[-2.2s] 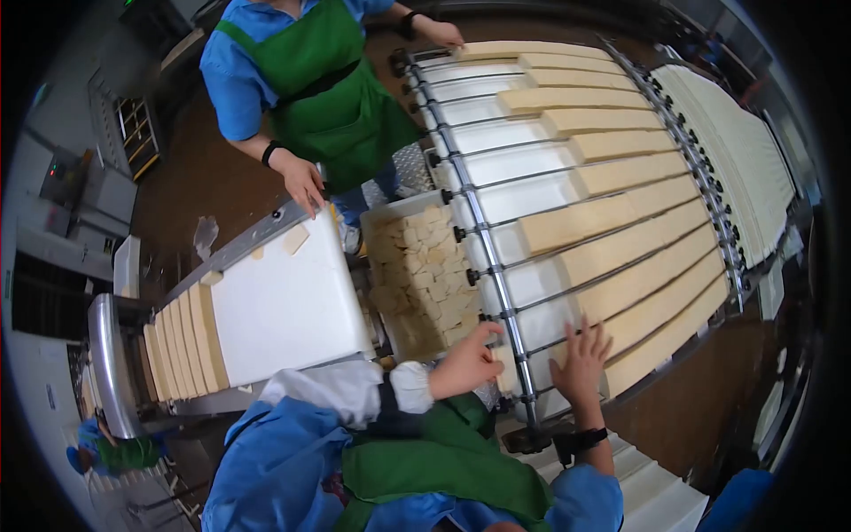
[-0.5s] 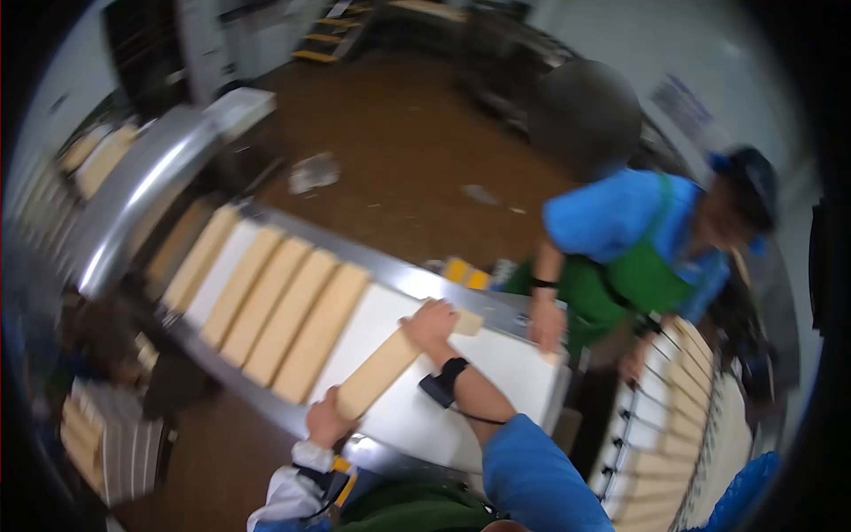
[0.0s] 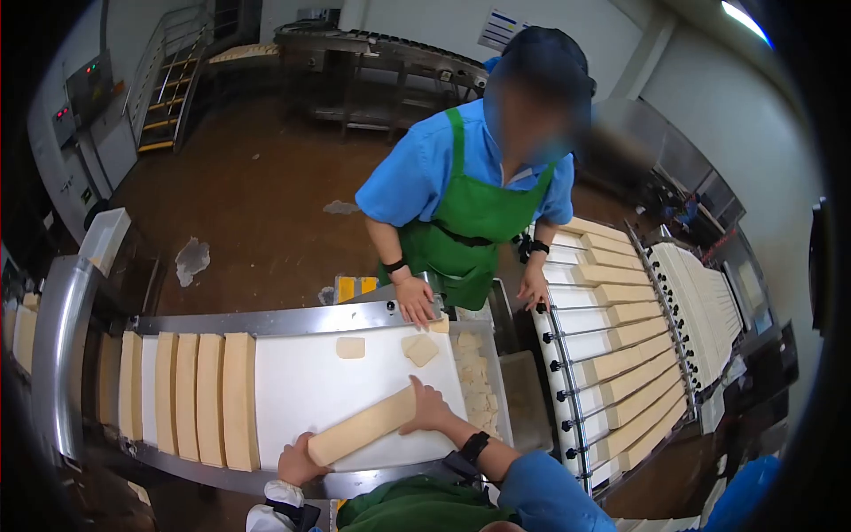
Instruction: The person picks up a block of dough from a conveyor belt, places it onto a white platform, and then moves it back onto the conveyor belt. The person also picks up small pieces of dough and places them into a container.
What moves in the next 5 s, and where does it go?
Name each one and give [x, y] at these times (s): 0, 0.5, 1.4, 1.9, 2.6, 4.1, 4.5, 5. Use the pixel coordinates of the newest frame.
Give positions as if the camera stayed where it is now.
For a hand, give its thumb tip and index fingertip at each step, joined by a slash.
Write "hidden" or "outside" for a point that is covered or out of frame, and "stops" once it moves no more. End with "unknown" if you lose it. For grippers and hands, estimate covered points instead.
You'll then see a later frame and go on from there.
long dough block: [362, 426] [419, 412] [598, 315] [585, 317] [595, 315] stops
long dough block: [241, 402] [241, 402] [241, 402] [241, 402] [241, 402] [277, 418] [353, 414] [438, 408]
left hand: [330, 471]/[311, 436] [382, 449]/[361, 426] [577, 320]/[565, 299] [556, 321]/[550, 306] [478, 403]/[450, 385] [293, 458]/[270, 452] [332, 461]/[307, 434] [402, 437]/[388, 414]
right hand: [403, 429]/[413, 379] [459, 401]/[450, 381] [601, 327]/[614, 314] [601, 391]/[606, 380] [575, 373]/[587, 364] [259, 360]/[266, 334] [372, 382]/[392, 349] [478, 398]/[475, 378]

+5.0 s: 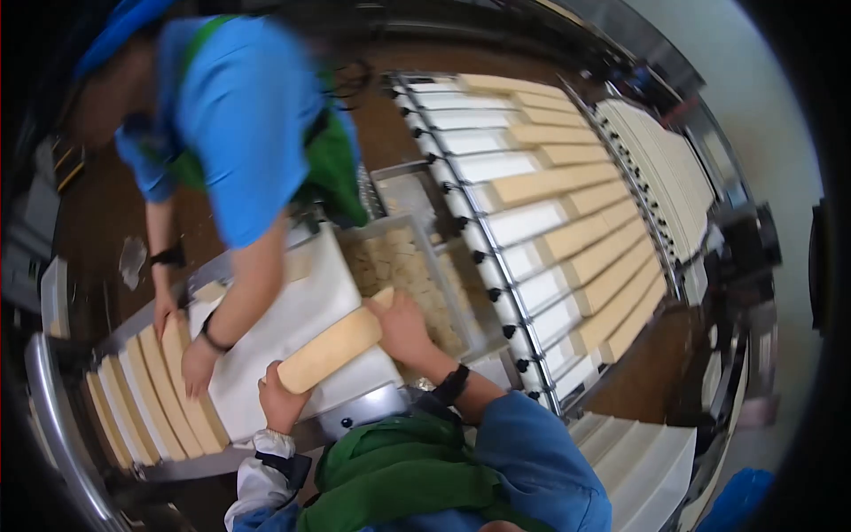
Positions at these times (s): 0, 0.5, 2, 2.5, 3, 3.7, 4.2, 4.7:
long dough block: [332, 347] [506, 226] [556, 211] stops
long dough block: [152, 405] [152, 405] [152, 405] [152, 405] [185, 401] [207, 391] [282, 378] [504, 318]
left hand: [307, 386]/[284, 366] [486, 253]/[474, 214] [364, 378]/[340, 372] [267, 437]/[240, 445] [225, 441]/[201, 439] [243, 432]/[214, 420] [271, 413]/[249, 394] [461, 359]/[446, 319]
right hand: [380, 324]/[369, 300] [542, 205]/[543, 194] [503, 231]/[500, 224] [337, 304]/[327, 287] [168, 361]/[156, 333] [201, 329]/[202, 299] [318, 358]/[307, 329] [542, 311]/[541, 279]

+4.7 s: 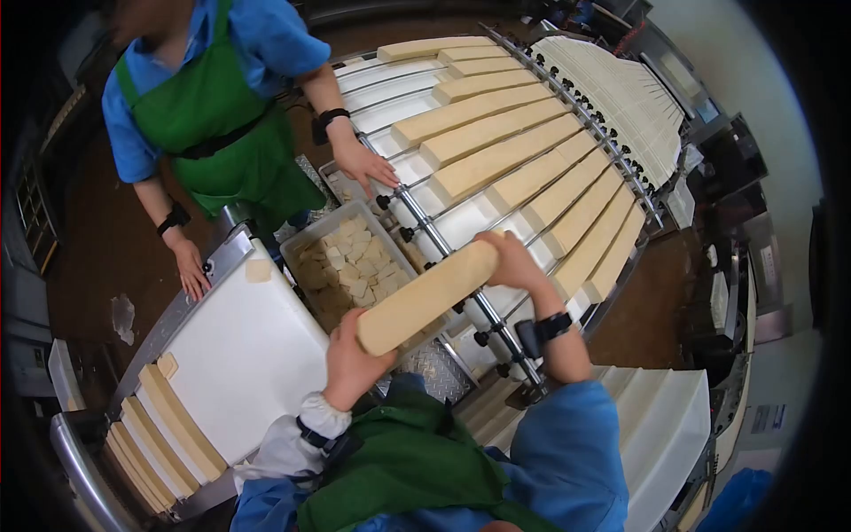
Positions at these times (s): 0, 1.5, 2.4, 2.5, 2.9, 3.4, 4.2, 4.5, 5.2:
long dough block: [157, 446] [157, 446] [157, 446] [157, 446] [157, 446] [173, 441] [224, 413] [232, 409] [237, 408]
left hand: [392, 350]/[365, 311] [362, 330]/[330, 308] [291, 430]/[267, 428] [280, 436]/[258, 434] [233, 472]/[222, 474] [201, 470]/[187, 476] [225, 460]/[204, 444] [229, 460]/[204, 442] [238, 444]/[216, 432]
right hand: [486, 277]/[475, 242] [472, 221]/[490, 190] [454, 201]/[465, 170] [399, 224]/[400, 194] [197, 390]/[179, 374] [148, 417]/[132, 394] [248, 361]/[239, 340] [256, 363]/[229, 336] [247, 375]/[236, 366]

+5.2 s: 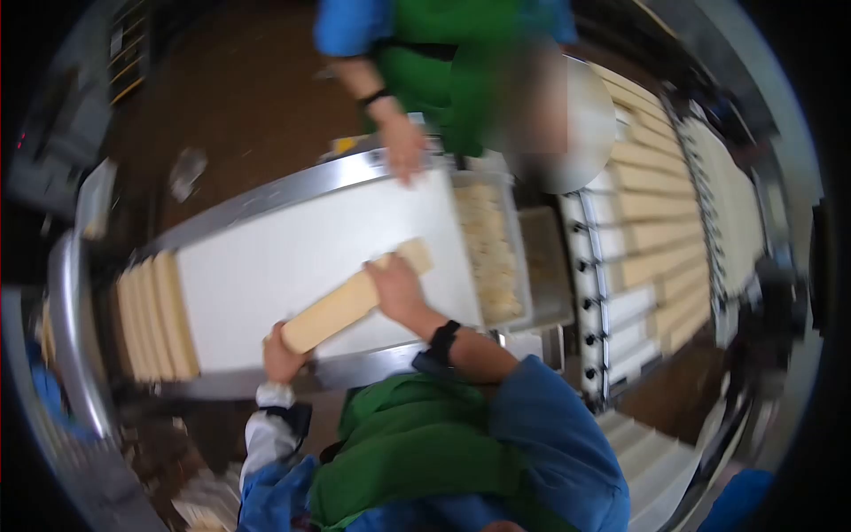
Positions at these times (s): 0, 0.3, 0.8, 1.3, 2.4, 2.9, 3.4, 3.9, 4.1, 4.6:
long dough block: [339, 309] [507, 298] [638, 354] [634, 345] [688, 358] [682, 348] [668, 343] [683, 363] [677, 352] [617, 291]
left hand: [311, 346]/[290, 324] [435, 319]/[431, 281] [621, 369]/[614, 348] [624, 353]/[614, 335] [664, 348]/[669, 292] [653, 356]/[673, 302] [633, 355]/[647, 302] [651, 394]/[675, 357] [639, 378]/[658, 333] [558, 314]/[570, 281]
right hand: [379, 280]/[369, 266] [558, 300]/[569, 269] [661, 364]/[652, 344] [655, 354]/[645, 340] [683, 379]/[704, 368] [688, 386]/[689, 360] [688, 375]/[678, 348] [702, 407]/[705, 364] [704, 382]/[691, 349] [643, 304]/[656, 278]

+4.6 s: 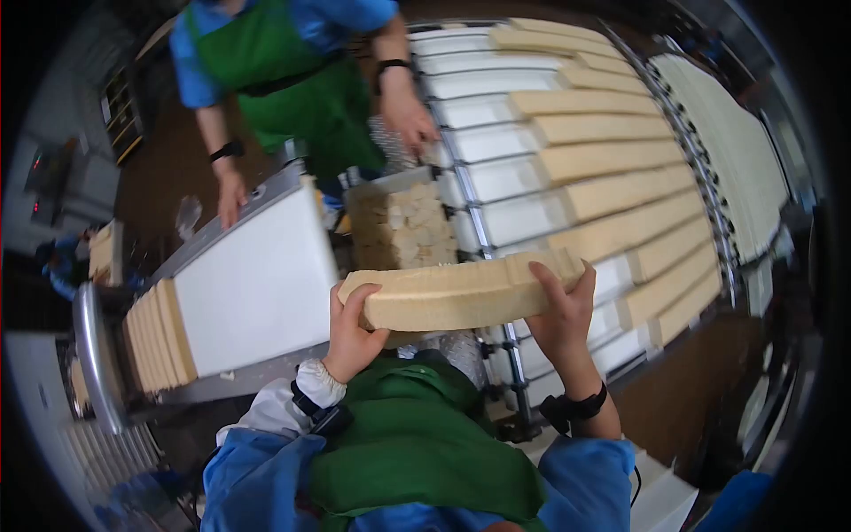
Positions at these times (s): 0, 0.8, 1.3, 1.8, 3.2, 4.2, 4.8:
long dough block: [459, 293] [250, 324] [247, 326] [241, 329] [619, 275] [634, 271] [634, 271]
short chunk of dough slices: hidden [284, 290] [384, 256] hidden hidden hidden hidden
left hand: [381, 326]/[376, 287] [244, 358]/[231, 331] [248, 358]/[233, 328] [252, 357]/[230, 328] [583, 282]/[576, 280] [278, 327]/[261, 318] [217, 373]/[204, 374]
right hand: [536, 305]/[536, 264] [271, 315]/[282, 281] [380, 250]/[395, 241] [271, 333]/[254, 301] [588, 355]/[601, 346] [414, 273]/[416, 239] [186, 305]/[178, 285]

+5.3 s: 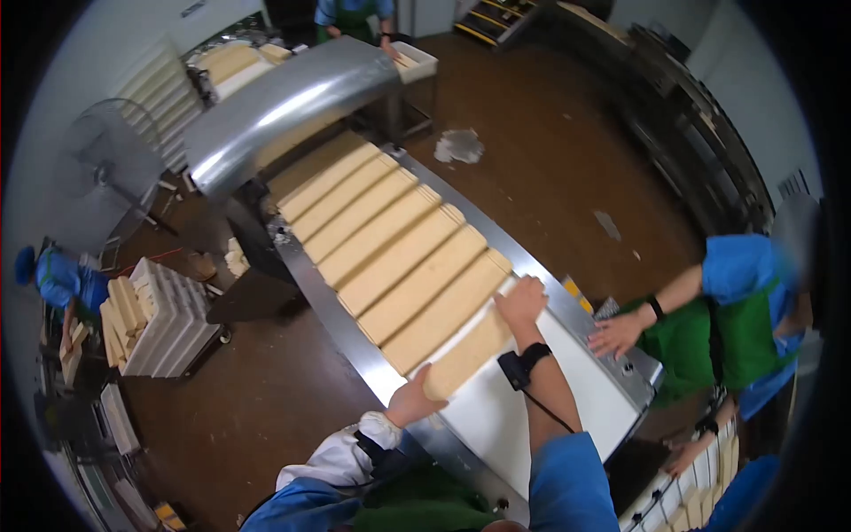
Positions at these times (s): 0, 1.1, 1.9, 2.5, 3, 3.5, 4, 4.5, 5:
long dough block: [471, 352] [530, 422] outside outside outside outside outside stops
left hand: [447, 405]/[426, 365] [479, 430]/[500, 391] outside outside outside outside outside outside outside
right hand: [496, 294]/[523, 280] [560, 454]/[582, 423] outside outside outside outside outside outside outside

